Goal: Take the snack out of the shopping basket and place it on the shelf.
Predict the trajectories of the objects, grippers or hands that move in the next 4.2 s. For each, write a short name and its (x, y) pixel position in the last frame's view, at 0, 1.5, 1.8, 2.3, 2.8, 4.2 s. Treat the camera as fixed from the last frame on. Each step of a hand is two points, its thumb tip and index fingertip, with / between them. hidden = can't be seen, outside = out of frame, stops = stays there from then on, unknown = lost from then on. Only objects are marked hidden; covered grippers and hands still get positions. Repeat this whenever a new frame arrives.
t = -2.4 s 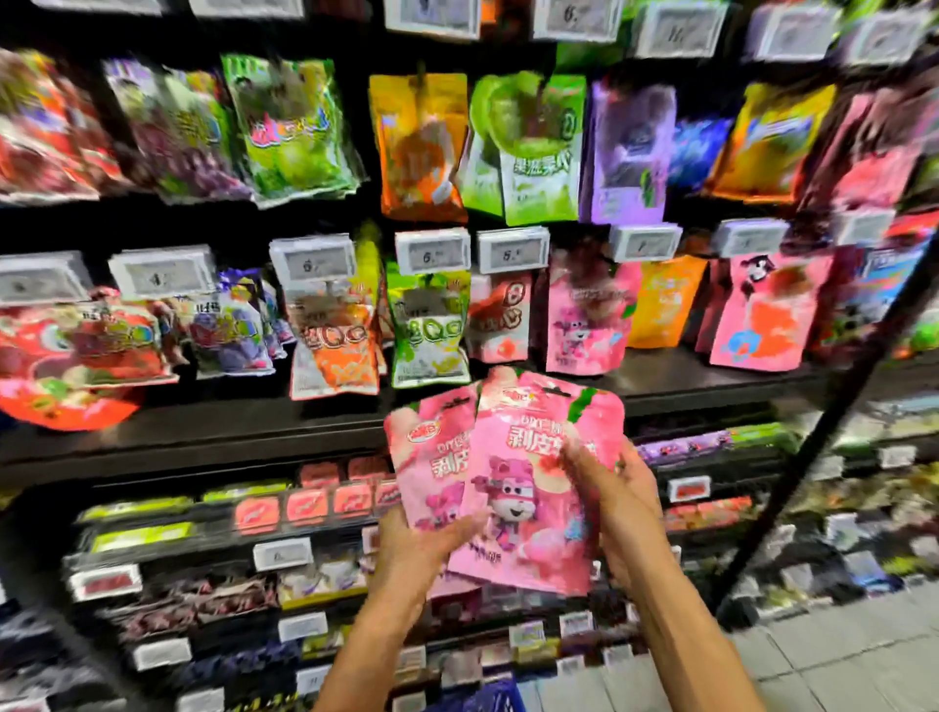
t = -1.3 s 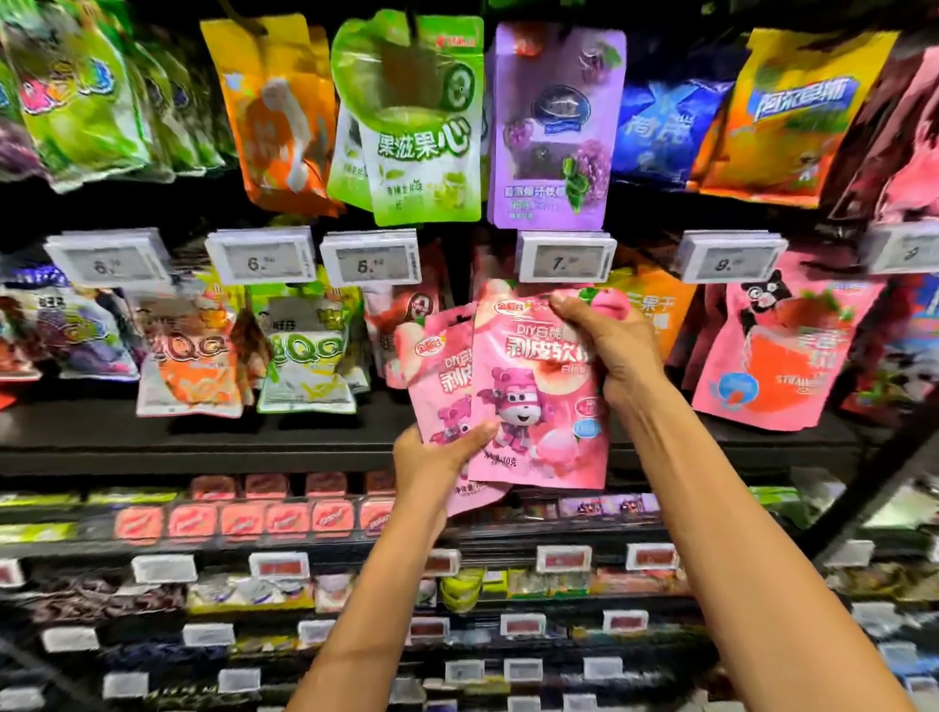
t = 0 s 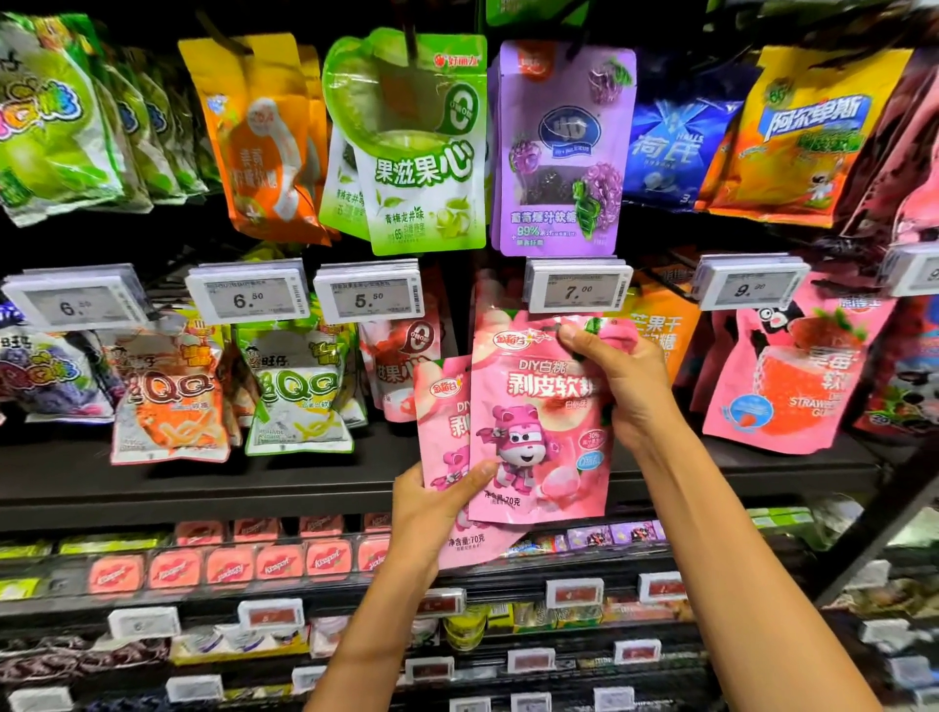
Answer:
pink peach gummy pouch: (543, 417) (541, 387) (538, 380) (533, 364) (534, 320) hidden
pink peach gummy pouch: (450, 458) (468, 443) (471, 441) (412, 474) (498, 433) (542, 385)
left hand: (498, 468)/(480, 457) (500, 433)/(489, 434) (501, 423)/(485, 431) (420, 471)/(407, 472) (494, 431)/(481, 434) (527, 375)/(527, 378)
right hand: (560, 336)/(570, 334) (556, 311)/(570, 294) (553, 314)/(561, 300) (553, 326)/(591, 317) (560, 321)/(548, 342) (561, 315)/(571, 299)

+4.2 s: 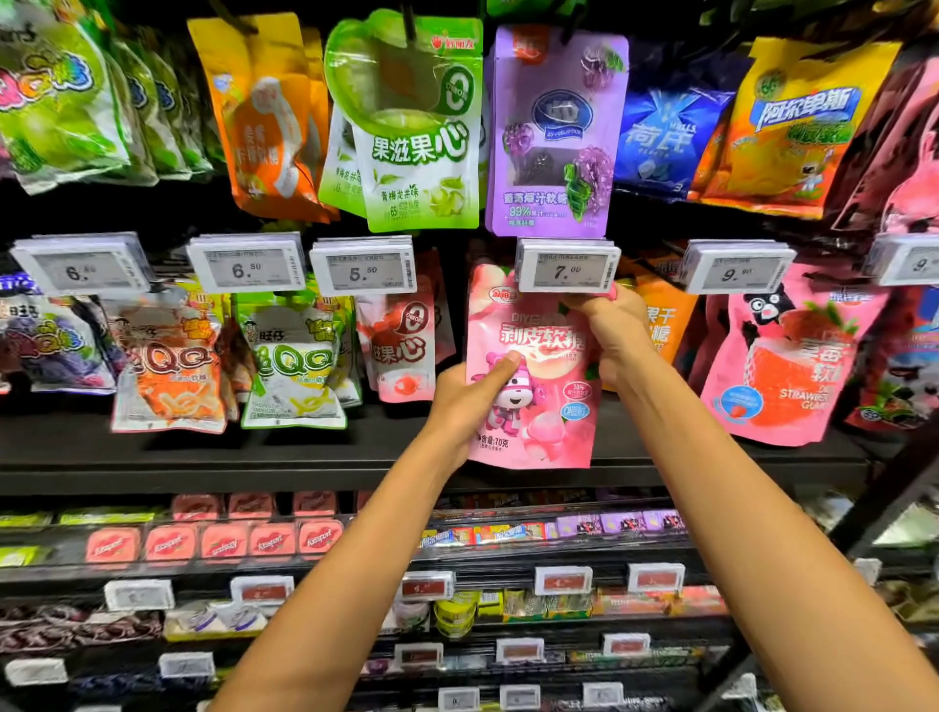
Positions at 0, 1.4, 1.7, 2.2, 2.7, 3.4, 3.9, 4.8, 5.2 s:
pink peach gummy pouch: (533, 367) (529, 352) (529, 345) (535, 359) stops
left hand: (518, 355)/(518, 360) (516, 396)/(503, 347) (506, 386)/(500, 329) (402, 390)/(368, 363) (344, 404)/(357, 359) (287, 379)/(271, 339) (288, 377)/(276, 332) (148, 381)/(141, 346) (154, 370)/(141, 319)
right hand: (553, 298)/(563, 283) (539, 374)/(573, 334) (530, 365)/(561, 332) (423, 388)/(412, 359) (426, 374)/(435, 344) (302, 371)/(340, 322) (315, 367)/(345, 344) (190, 395)/(204, 344) (184, 389)/(198, 330)

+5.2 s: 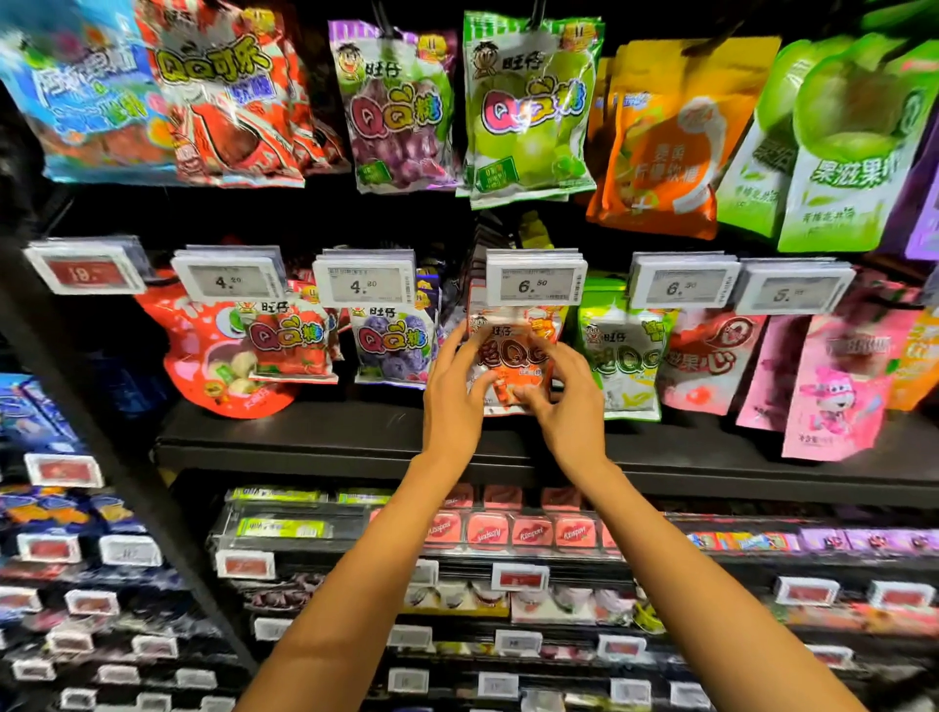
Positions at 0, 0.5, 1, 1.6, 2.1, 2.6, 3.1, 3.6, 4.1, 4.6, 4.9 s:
left hand: (494, 370)/(484, 322) (491, 367)/(483, 320) (494, 368)/(484, 321) (502, 390)/(483, 337) (473, 590)/(485, 583) outside outside outside unknown
right hand: (517, 389)/(534, 335) (511, 383)/(529, 332) (513, 381)/(530, 331) (527, 392)/(534, 341) (603, 616)/(588, 599) outside outside outside outside unknown

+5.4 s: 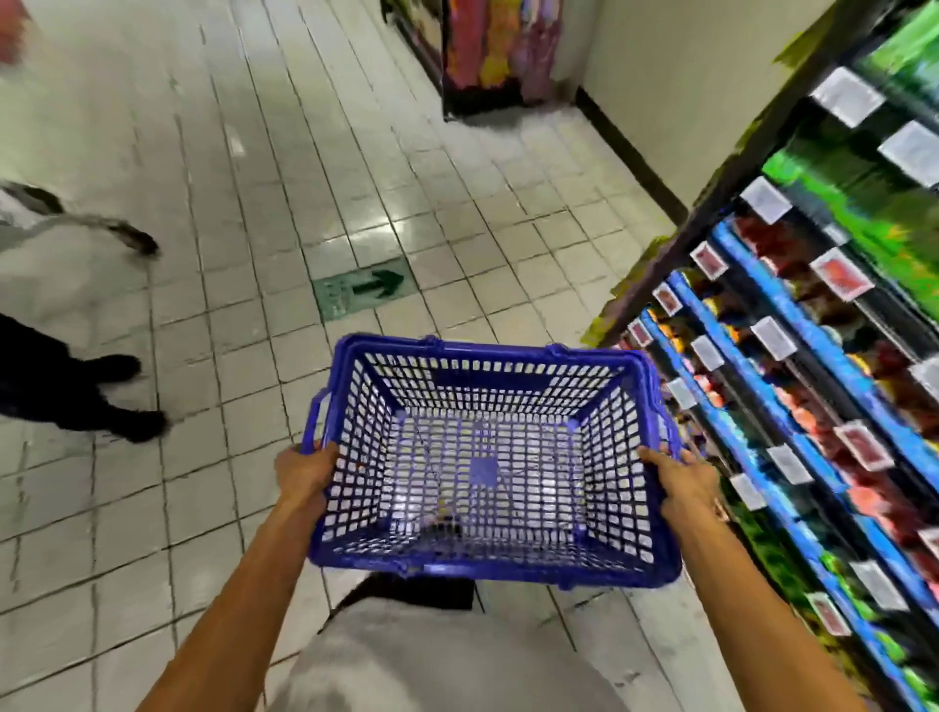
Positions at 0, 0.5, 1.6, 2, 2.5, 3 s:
blue plastic shopping basket: (489, 461) (503, 253) (636, 76) (687, 104) (675, 176) (667, 198)
left hand: (339, 449)/(332, 446) (389, 237)/(382, 242) (581, 38)/(573, 45) (638, 68)/(633, 72) (634, 149)/(632, 150) (629, 174)/(625, 173)
right hand: (634, 451)/(655, 456) (615, 258)/(624, 267) (697, 130)/(700, 143) (732, 161)/(733, 173) (706, 224)/(709, 229) (693, 245)/(695, 258)

